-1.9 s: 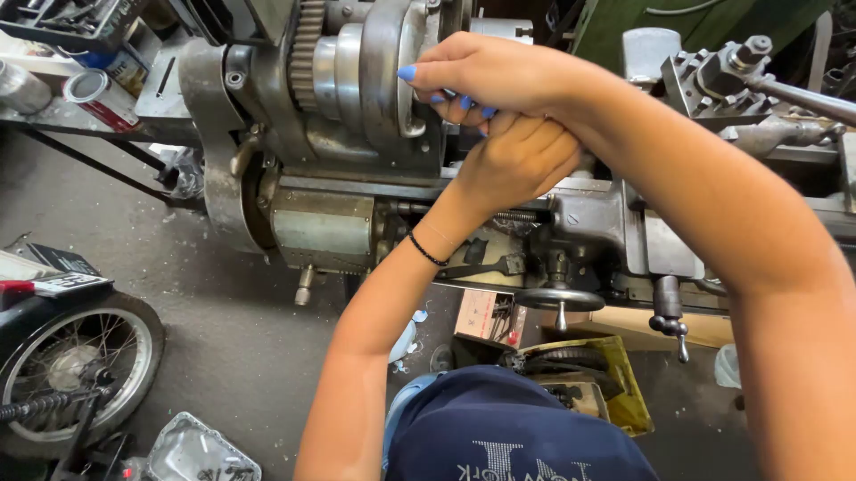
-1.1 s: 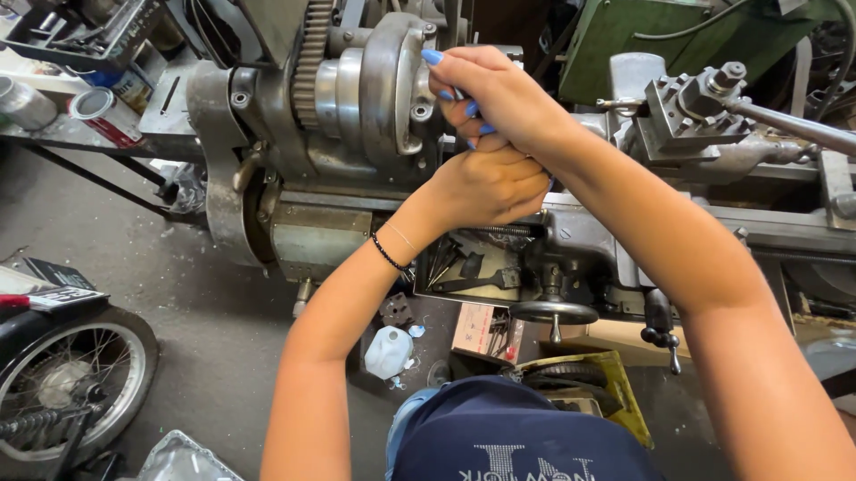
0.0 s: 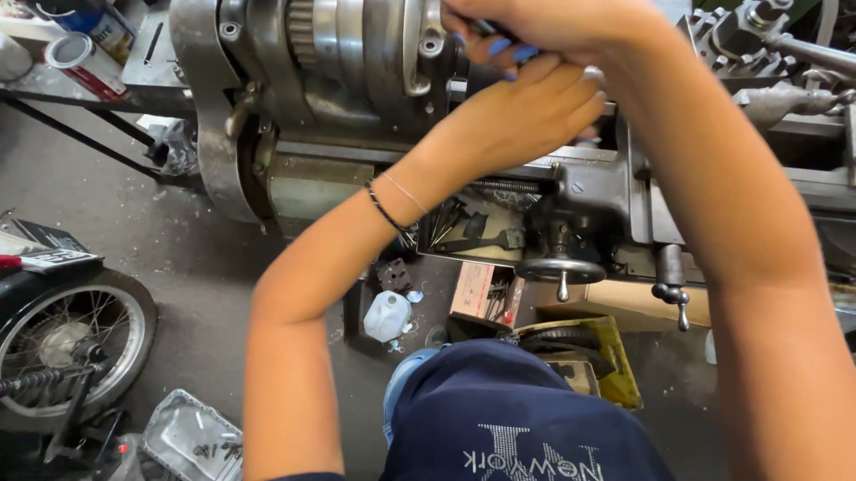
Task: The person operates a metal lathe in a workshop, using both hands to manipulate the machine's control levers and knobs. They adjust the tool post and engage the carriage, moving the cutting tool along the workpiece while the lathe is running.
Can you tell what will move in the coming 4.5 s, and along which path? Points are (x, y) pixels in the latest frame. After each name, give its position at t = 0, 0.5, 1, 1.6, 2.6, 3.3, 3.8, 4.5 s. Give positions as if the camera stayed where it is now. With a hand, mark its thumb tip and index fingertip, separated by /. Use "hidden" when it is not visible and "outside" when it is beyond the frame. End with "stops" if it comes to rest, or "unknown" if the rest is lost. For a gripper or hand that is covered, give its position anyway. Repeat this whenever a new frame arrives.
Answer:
T-handle chuck key: (492, 32) (462, 167) (450, 220) (465, 209) stops
round carriage handwheel: (560, 270) (560, 270) (560, 270) (560, 270) (548, 263) (538, 259) (531, 263) (522, 262)
left hand: (592, 129)/(570, 103) (541, 253)/(534, 237) (497, 205)/(495, 225) (531, 228)/(546, 217) (515, 204)/(531, 185) outside outside outside
right hand: (441, 7)/(469, 35) (706, 180)/(659, 136) (564, 328)/(544, 316) (563, 276)/(533, 277) (559, 282)/(564, 304) (481, 272)/(494, 296) (495, 300)/(527, 321) (443, 282)/(468, 299)

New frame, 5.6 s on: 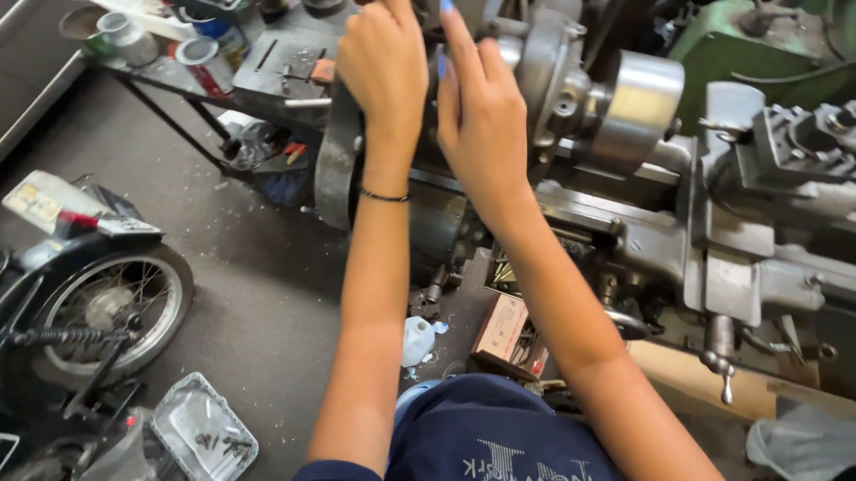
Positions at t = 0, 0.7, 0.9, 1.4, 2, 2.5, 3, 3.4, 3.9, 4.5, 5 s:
lathe carriage with tool post: (736, 240) (729, 236) (722, 235) (721, 237) (722, 235) (719, 232) (715, 230) (711, 230) (711, 227) stops
left hand: outside/(394, 38) (670, 327)/(679, 313) (660, 339)/(656, 320) (653, 346)/(634, 328) (579, 310)/(595, 289) (579, 300)/(598, 285) (592, 321)/(599, 293) (612, 323)/(595, 310) (628, 329)/(611, 313) (581, 315)/(589, 295) (590, 314)/(599, 298)
right hand: (452, 66)/(448, 11) (578, 352)/(565, 362) (566, 347)/(560, 352) (570, 342)/(570, 360) (607, 336)/(612, 363) (527, 317)/(531, 339) (617, 367)/(605, 367) (691, 381)/(687, 383) (654, 362)/(652, 377) (707, 373)/(695, 395) (676, 370)/(654, 397)

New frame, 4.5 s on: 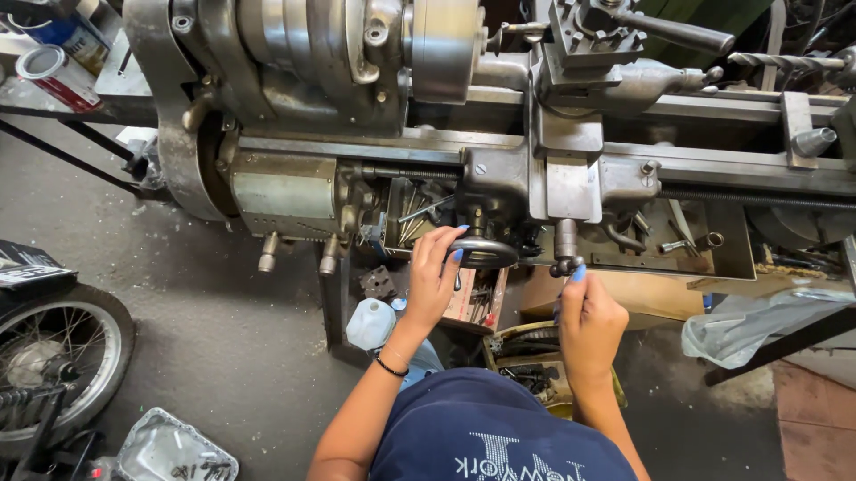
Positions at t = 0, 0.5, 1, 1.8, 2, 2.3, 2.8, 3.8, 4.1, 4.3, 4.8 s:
left hand: (456, 251)/(463, 229) (463, 248)/(472, 231) (464, 248)/(472, 233) (462, 248)/(471, 233) (462, 248)/(471, 233) (462, 248)/(471, 234) (462, 248)/(471, 233) (515, 258)/(504, 238) (518, 256)/(497, 245) stops
right hand: (576, 279)/(571, 302) (552, 283)/(540, 313) (587, 278)/(567, 308) (562, 292)/(558, 305) (581, 289)/(576, 306) (580, 285)/(573, 295) (546, 285)/(536, 291) (582, 278)/(580, 294) (573, 270)/(581, 292) (567, 271)/(580, 286) (564, 274)/(569, 282)

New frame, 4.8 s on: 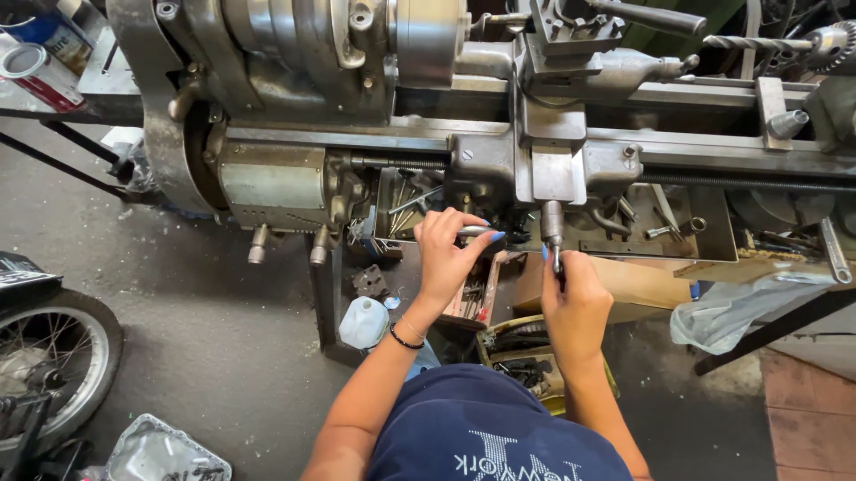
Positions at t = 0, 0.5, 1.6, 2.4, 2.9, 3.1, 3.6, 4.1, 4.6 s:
left hand: (500, 238)/(485, 229) (497, 234)/(482, 227) (488, 234)/(475, 223) (485, 239)/(473, 225) stops
right hand: (551, 256)/(556, 264) (549, 272)/(549, 264) (543, 249)/(521, 273) (542, 253)/(527, 278) (538, 253)/(525, 280) (538, 256)/(524, 280) (534, 257)/(516, 280) stops

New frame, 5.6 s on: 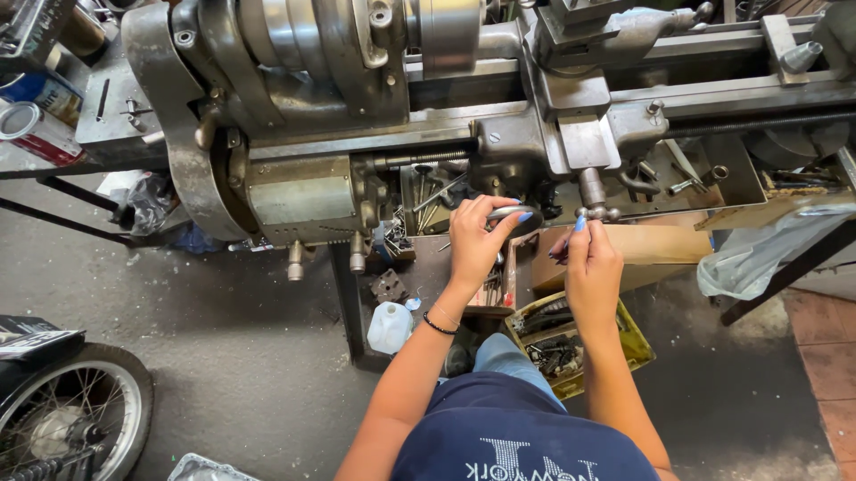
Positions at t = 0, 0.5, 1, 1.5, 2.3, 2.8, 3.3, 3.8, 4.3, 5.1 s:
right hand: (580, 223)/(564, 248) (581, 223)/(565, 248) (580, 224)/(564, 248) (581, 227)/(585, 241) (590, 220)/(609, 208) (598, 220)/(609, 208) (600, 216)/(609, 206) (614, 216)/(604, 219) (615, 217)/(599, 223) (607, 218)/(606, 209)

